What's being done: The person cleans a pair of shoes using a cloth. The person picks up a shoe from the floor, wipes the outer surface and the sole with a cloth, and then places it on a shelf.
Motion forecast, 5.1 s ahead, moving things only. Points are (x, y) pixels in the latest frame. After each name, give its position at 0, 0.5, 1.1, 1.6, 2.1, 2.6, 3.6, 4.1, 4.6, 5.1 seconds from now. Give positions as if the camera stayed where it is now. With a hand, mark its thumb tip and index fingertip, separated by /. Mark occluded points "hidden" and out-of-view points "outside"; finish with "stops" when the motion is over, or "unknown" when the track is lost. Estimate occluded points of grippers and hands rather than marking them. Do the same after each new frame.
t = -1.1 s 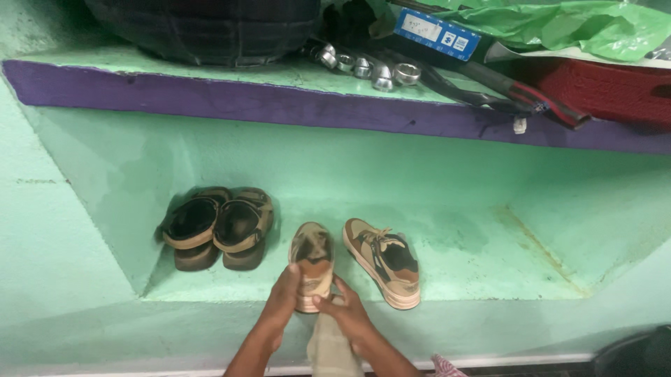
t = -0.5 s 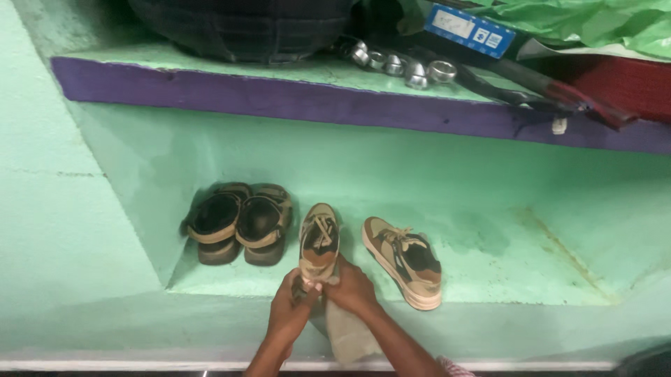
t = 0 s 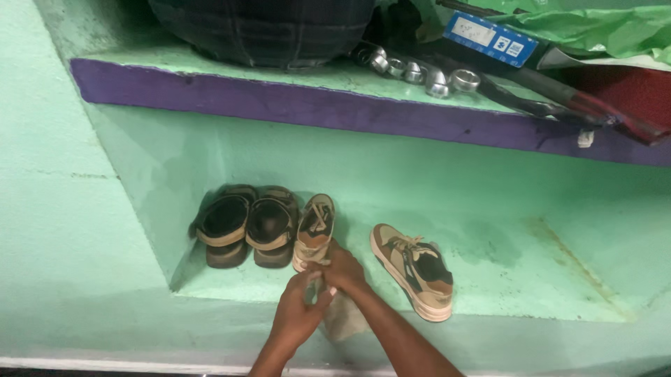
beige and brown sneaker: (413, 271) (413, 271) (413, 271) (413, 271) (427, 269) (394, 274) (369, 290) (373, 286) (360, 282) (366, 281)
beige cloth: (341, 314) (350, 294) (371, 326) (424, 292) (539, 305) (444, 281) (404, 261) (405, 249) (403, 266) (406, 255)
left hand: (332, 292)/(317, 273) (352, 296)/(327, 269) (340, 302)/(338, 293) (384, 273)/(376, 265) (442, 300)/(429, 267) (379, 302)/(369, 277) (355, 270)/(346, 291) (354, 266)/(347, 284) (348, 262)/(343, 279) (347, 262)/(341, 281)
right hand: (305, 267)/(322, 242) (362, 289)/(348, 257) (385, 327)/(371, 286) (457, 275)/(452, 286) (556, 249)/(552, 251) (485, 249)/(471, 247) (385, 277)/(388, 256) (406, 255)/(407, 252) (369, 287)/(385, 282) (404, 265)/(414, 251)

